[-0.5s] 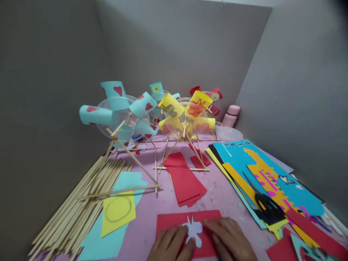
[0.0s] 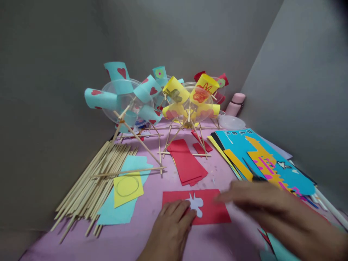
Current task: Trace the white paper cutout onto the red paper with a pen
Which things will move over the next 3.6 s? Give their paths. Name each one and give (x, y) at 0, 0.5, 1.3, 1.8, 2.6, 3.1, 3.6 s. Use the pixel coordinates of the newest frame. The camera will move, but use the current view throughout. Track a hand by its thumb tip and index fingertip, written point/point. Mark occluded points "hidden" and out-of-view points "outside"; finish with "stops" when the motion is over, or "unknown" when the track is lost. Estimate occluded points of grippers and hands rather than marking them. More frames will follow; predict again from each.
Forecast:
white butterfly paper cutout: (195, 204) (195, 202) (192, 204) (187, 201) (192, 203) (191, 200) (193, 206)
left hand: (187, 221)/(197, 215) (180, 217)/(196, 209) (198, 224)/(196, 209) (198, 227)/(194, 207) (204, 234)/(196, 209) (200, 230)/(194, 209) (187, 201)/(195, 198)

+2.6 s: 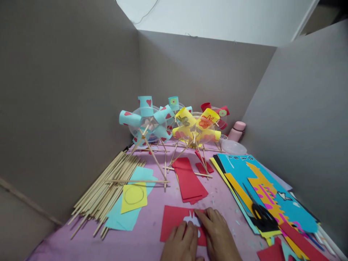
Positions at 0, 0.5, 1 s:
left hand: (201, 257)/(195, 228) (198, 252)/(193, 227) (188, 215)/(196, 214)
right hand: (204, 227)/(191, 211) (204, 227)/(190, 208) (199, 227)/(194, 221)

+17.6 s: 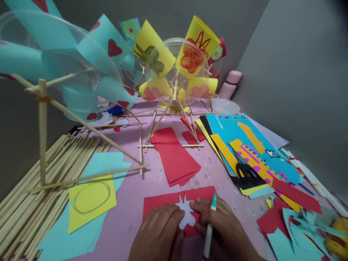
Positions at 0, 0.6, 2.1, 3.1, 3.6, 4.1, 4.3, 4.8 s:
white pen with green tip: (210, 226) (210, 226) (211, 227) (211, 228) (211, 228) (211, 227) (203, 225) (208, 220)
left hand: (177, 229)/(183, 216) (175, 230)/(184, 217) (163, 236)/(182, 223) (171, 236)/(182, 219) (171, 234)/(182, 221) (187, 246)/(186, 217) (188, 246)/(185, 216) (182, 245)/(185, 216)
right hand: (202, 218)/(193, 212) (201, 218)/(194, 215) (207, 221)/(201, 227) (207, 219)/(195, 217) (208, 221)/(193, 214) (206, 221)/(194, 218) (189, 219)/(180, 216) (195, 215)/(185, 203)

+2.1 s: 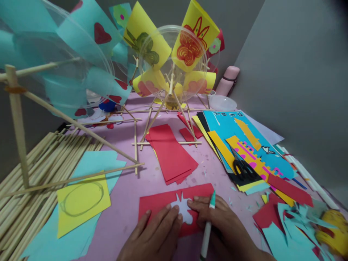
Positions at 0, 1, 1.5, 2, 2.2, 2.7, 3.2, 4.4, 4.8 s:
white butterfly paper cutout: (183, 208) (183, 209) (183, 208) (183, 209) (181, 208) (183, 210) (183, 209) (183, 215) (182, 212)
white pen with green tip: (208, 225) (208, 227) (208, 226) (208, 226) (200, 223) (205, 218) (200, 219) (205, 216) (204, 218)
left hand: (159, 236)/(179, 221) (168, 237)/(178, 218) (168, 234)/(179, 220) (184, 245)/(183, 216) (185, 245)/(182, 215) (179, 244)/(182, 215) (175, 245)/(183, 213) (180, 226)/(183, 220) (186, 225)/(182, 222)
right hand: (204, 220)/(198, 226) (205, 217)/(193, 216) (205, 219)/(190, 213) (203, 220)/(191, 217) (186, 218)/(177, 215) (192, 214)/(181, 202) (196, 210)/(182, 198) (191, 222)/(186, 214) unknown

